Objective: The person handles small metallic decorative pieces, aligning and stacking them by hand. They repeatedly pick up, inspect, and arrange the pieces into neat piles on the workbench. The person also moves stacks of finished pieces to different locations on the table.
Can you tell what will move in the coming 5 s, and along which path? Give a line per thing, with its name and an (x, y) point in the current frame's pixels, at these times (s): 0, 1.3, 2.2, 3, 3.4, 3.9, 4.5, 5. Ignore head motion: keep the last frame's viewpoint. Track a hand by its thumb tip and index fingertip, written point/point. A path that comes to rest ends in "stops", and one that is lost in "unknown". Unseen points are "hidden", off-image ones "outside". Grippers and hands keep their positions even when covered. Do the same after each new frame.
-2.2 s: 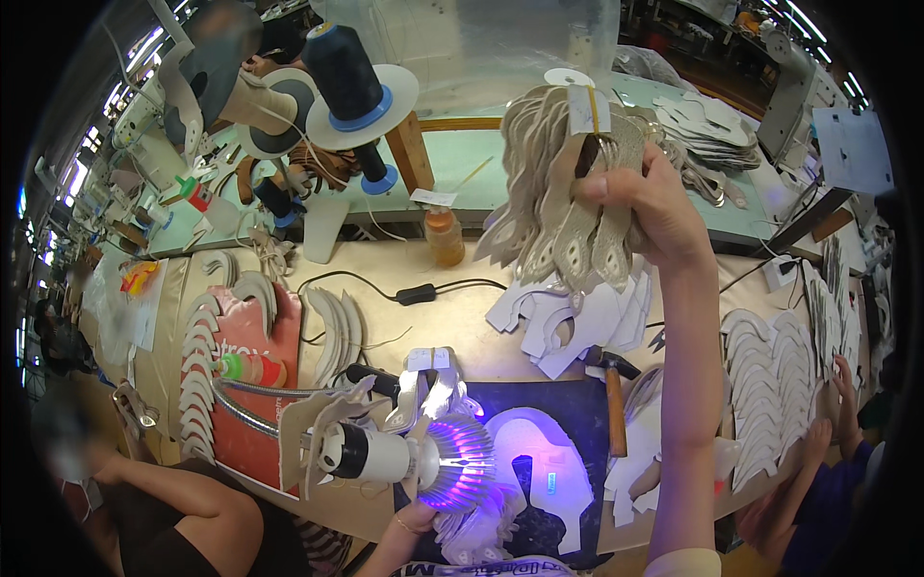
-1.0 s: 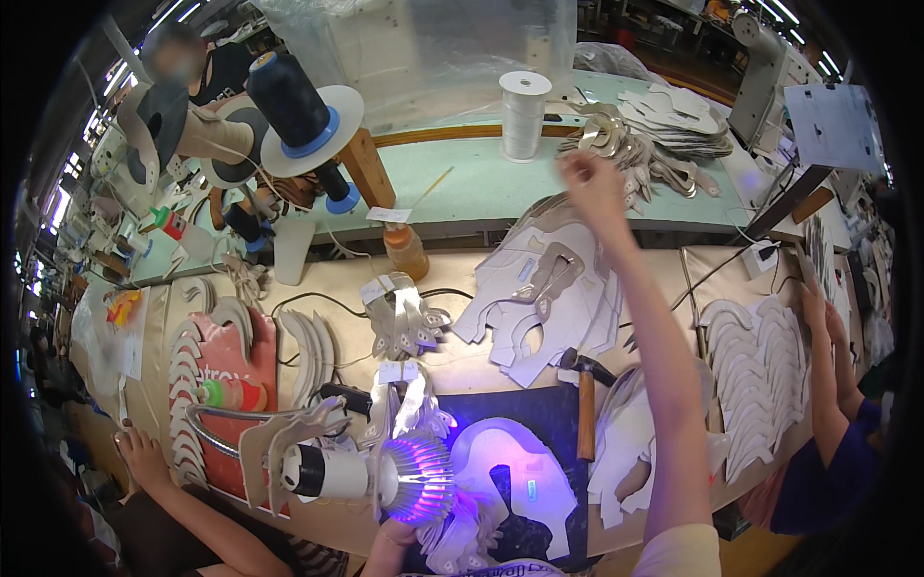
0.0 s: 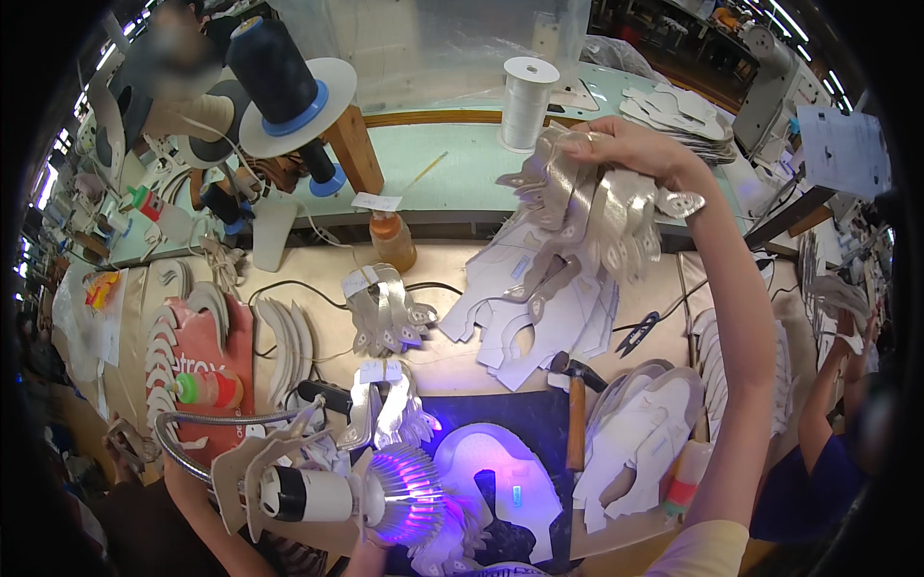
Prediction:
bundle of metallic U-shaped pieces: (592, 205) (635, 322) (543, 238) (531, 296) (571, 325) hidden (466, 165) (498, 160)
bundle of metallic U-shaped pieces: (448, 537) (453, 523) (457, 524) (454, 529) (452, 524) (451, 522) stops
left hand: (419, 490)/(434, 482) (423, 490)/(434, 476) (422, 490)/(436, 475) (419, 493)/(433, 482) (424, 491)/(439, 481) (427, 494)/(443, 487) (152, 481)/(149, 475) (168, 441)/(166, 434)
right hand: (565, 146)/(560, 155) (636, 140)/(571, 169) (573, 120)/(524, 148) (632, 140)/(546, 175) (624, 99)/(531, 180) (571, 127)/(521, 183) (469, 148)/(493, 153) (625, 127)/(642, 137)

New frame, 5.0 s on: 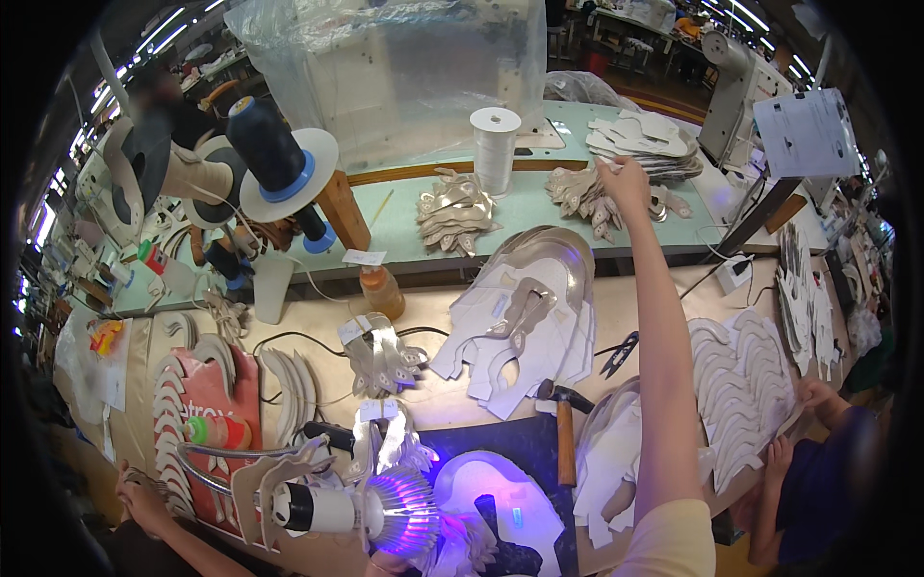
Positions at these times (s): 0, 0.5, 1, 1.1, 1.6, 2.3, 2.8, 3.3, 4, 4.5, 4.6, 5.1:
bundle of metallic U-shaped pieces: (589, 190) (573, 170) (605, 195) (606, 211) (602, 313) (552, 275) (442, 220) (440, 207) stops
thick bundle of metallic U-shaped pieces: (663, 202) (663, 202) (663, 202) (663, 202) (663, 202) (663, 202) (663, 202) (663, 202) (663, 202) (663, 202) (663, 202) (651, 187)
bundle of metallic U-shaped pieces: (459, 548) (458, 545) (456, 544) (456, 544) (456, 543) (458, 544) (455, 544) (454, 546) (431, 544) (431, 547) (431, 546) (425, 541)
left hand: (178, 482)/(176, 475) (402, 514)/(414, 506) (420, 526)/(436, 516) (419, 520)/(434, 511) (421, 520)/(436, 510) (420, 518)/(435, 507) (426, 522)/(444, 513) (410, 513)/(429, 508) (135, 483)/(134, 477) (248, 523)/(247, 520) (256, 525)/(255, 522) (256, 518)/(261, 518)
right hand: (589, 161)/(607, 167) (575, 159)/(587, 154) (628, 163)/(607, 142) (624, 170)/(602, 149) (608, 207)/(576, 174) (576, 219)/(554, 183) (438, 189)/(439, 178) (455, 209)/(462, 197) (586, 175)/(619, 170) (631, 175)/(659, 175) (652, 187)/(679, 198) (653, 176)/(658, 180)

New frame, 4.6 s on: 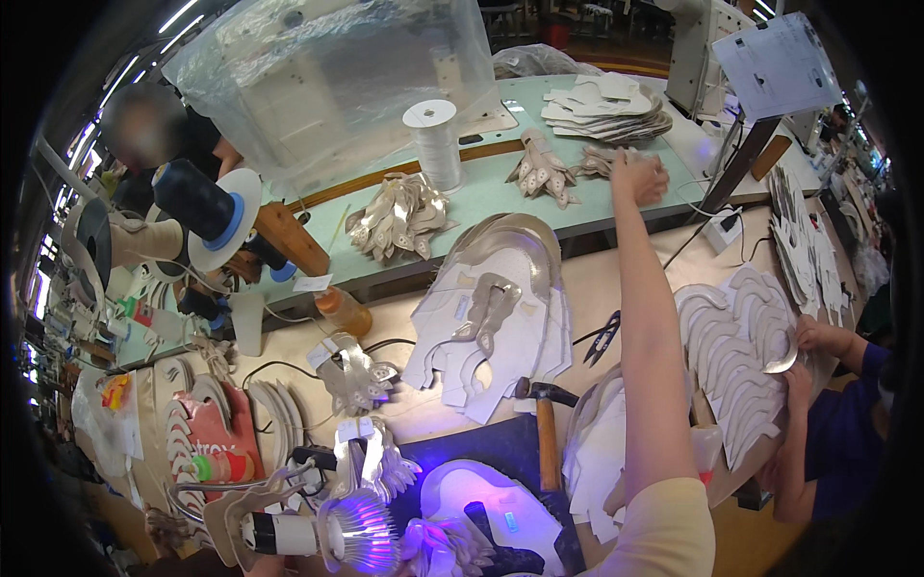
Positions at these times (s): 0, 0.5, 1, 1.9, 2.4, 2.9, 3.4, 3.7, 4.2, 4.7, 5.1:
thick bundle of metallic U-shaped pieces: (606, 162) (622, 152) (827, 334) outside hidden outside outside outside outside hidden (831, 480)
bundle of metallic U-shaped pieces: (445, 550) (440, 544) (450, 548) (457, 540) (460, 534) (460, 540) (530, 542) (551, 474) (605, 522) (622, 395) (620, 240)
left hand: (274, 549)/(273, 546) (275, 542)/(280, 541) (402, 544)/(426, 530) (430, 526)/(453, 501) (435, 521)/(450, 500) (440, 536)/(451, 511) (523, 530)/(527, 497) (557, 459)/(548, 455) (599, 516)/(594, 484) (616, 373)/(599, 351) (628, 220)/(603, 221)
right hand: (620, 151)/(651, 157) (618, 139)/(626, 142) (669, 129)/(631, 119) (743, 259)/(575, 246) (734, 338)/(605, 295) (674, 502)/(631, 396) (690, 453)/(648, 404) (733, 450)/(676, 419) (739, 438)/(674, 413) (815, 456)/(789, 400) (814, 405)/(795, 368)

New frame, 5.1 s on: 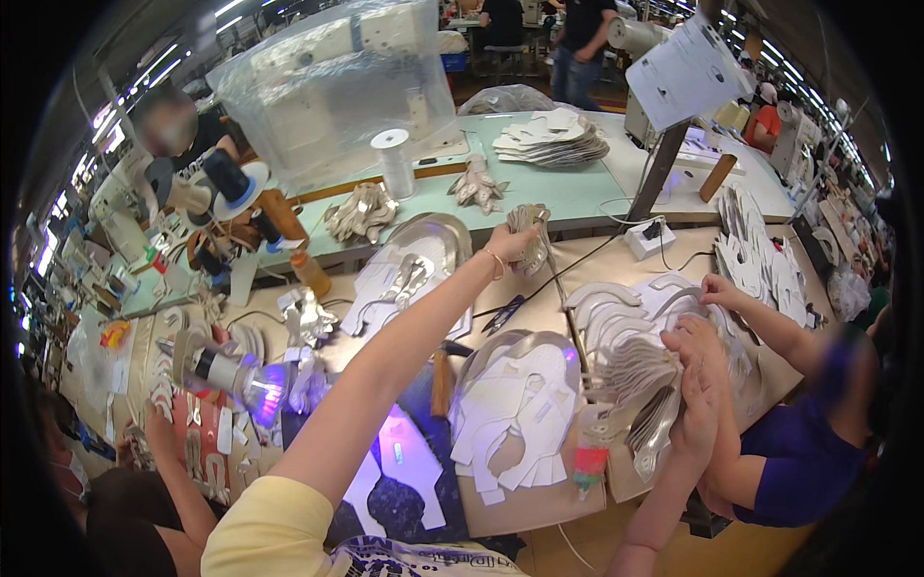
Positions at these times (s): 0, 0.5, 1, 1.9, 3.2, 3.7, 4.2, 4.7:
thick bundle of metallic U-shaped pieces: (640, 387) (641, 385) (630, 391) (560, 366) (365, 427) stops
bundle of metallic U-shaped pieces: (527, 238) (536, 198) (538, 196) (435, 186) (412, 198) stops
left hand: (539, 224)/(525, 228) (538, 185)/(534, 187) (536, 183)/(535, 183) (446, 194)/(430, 183) (360, 427)/(366, 403) (353, 433)/(357, 408) (348, 429)/(361, 409) (356, 438)/(359, 406)
right hand: (692, 366)/(672, 333) (677, 359)/(664, 338) (666, 369)/(657, 344) (587, 323)/(580, 280) (390, 445)/(400, 400) (388, 434)/(395, 401) (395, 435)/(400, 411) (402, 428)/(414, 390)

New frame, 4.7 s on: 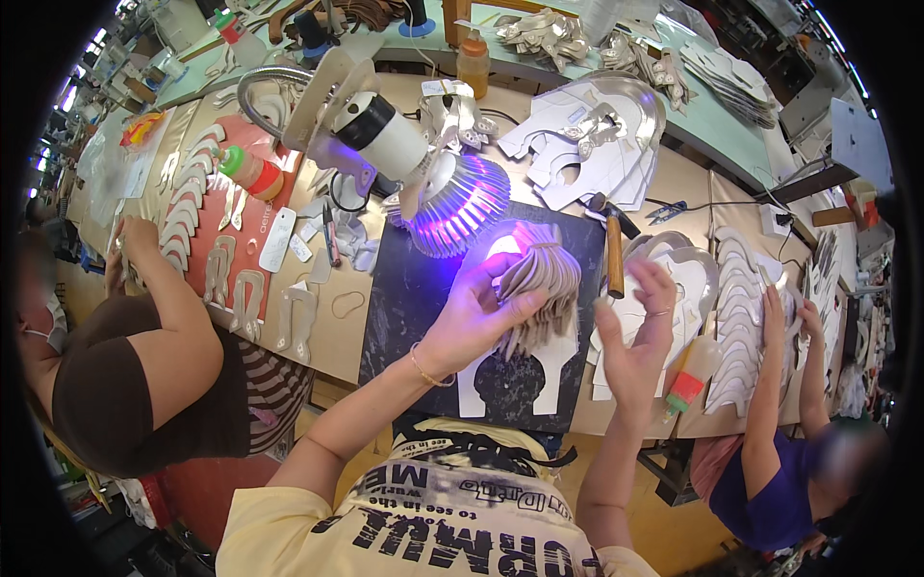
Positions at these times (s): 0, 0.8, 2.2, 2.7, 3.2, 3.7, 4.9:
thick bundle of metallic U-shaped pieces: (537, 288) (551, 296) (544, 325) (520, 339) (501, 331) (467, 330) (412, 373)
left hand: (539, 295)/(533, 251) (504, 266)/(538, 265) (545, 340)/(551, 296) (467, 289)/(507, 284) (451, 270)/(499, 280) (401, 272)/(463, 277) (327, 360)/(372, 370)
right hand: (597, 299)/(633, 261) (598, 277)/(596, 252) (532, 366)/(553, 339) outside outside outside (615, 257)/(619, 240)

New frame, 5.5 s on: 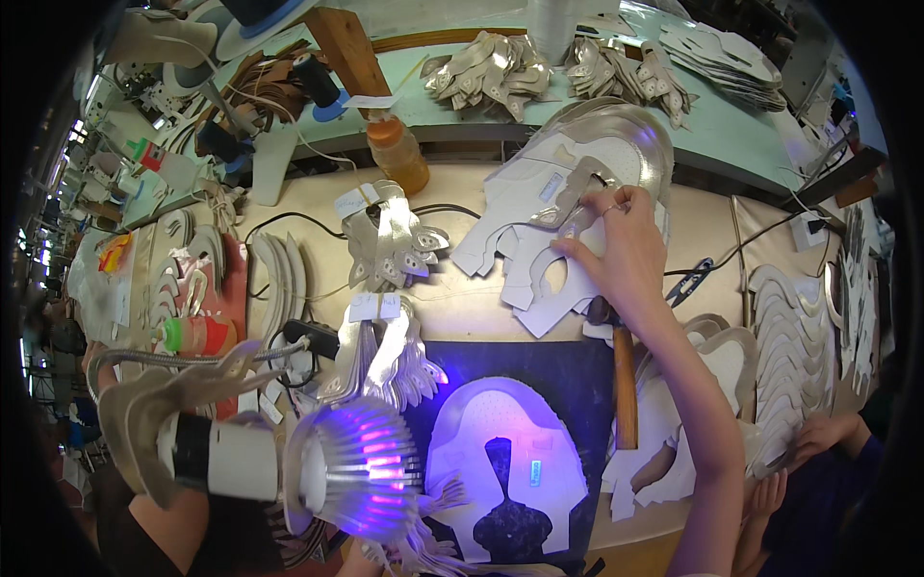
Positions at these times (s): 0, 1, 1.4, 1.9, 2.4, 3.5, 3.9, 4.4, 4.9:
thick bundle of metallic U-shaped pieces: (419, 545) (418, 516) (468, 491) (478, 502) (470, 515) (465, 531) stops
stack of white shoe uppers: (679, 415) (679, 415) (679, 415) (679, 415) (679, 415) (667, 410) (664, 420) (667, 441) (657, 473)
left hand: (351, 507)/(394, 504) (370, 486)/(414, 489) (391, 480)/(443, 478) (408, 522)/(472, 477) (451, 538)/(468, 486) (426, 561)/(467, 506) (425, 560)/(465, 501) (432, 558)/(469, 508) (407, 552)/(453, 504)
right hand: (566, 246)/(591, 198) (568, 251)/(593, 216) (577, 266)/(598, 222) (496, 535)/(519, 489) (654, 419)/(679, 400) (719, 343)/(714, 347) (698, 336)/(696, 320) (726, 350)/(714, 343) (671, 314)/(682, 290)

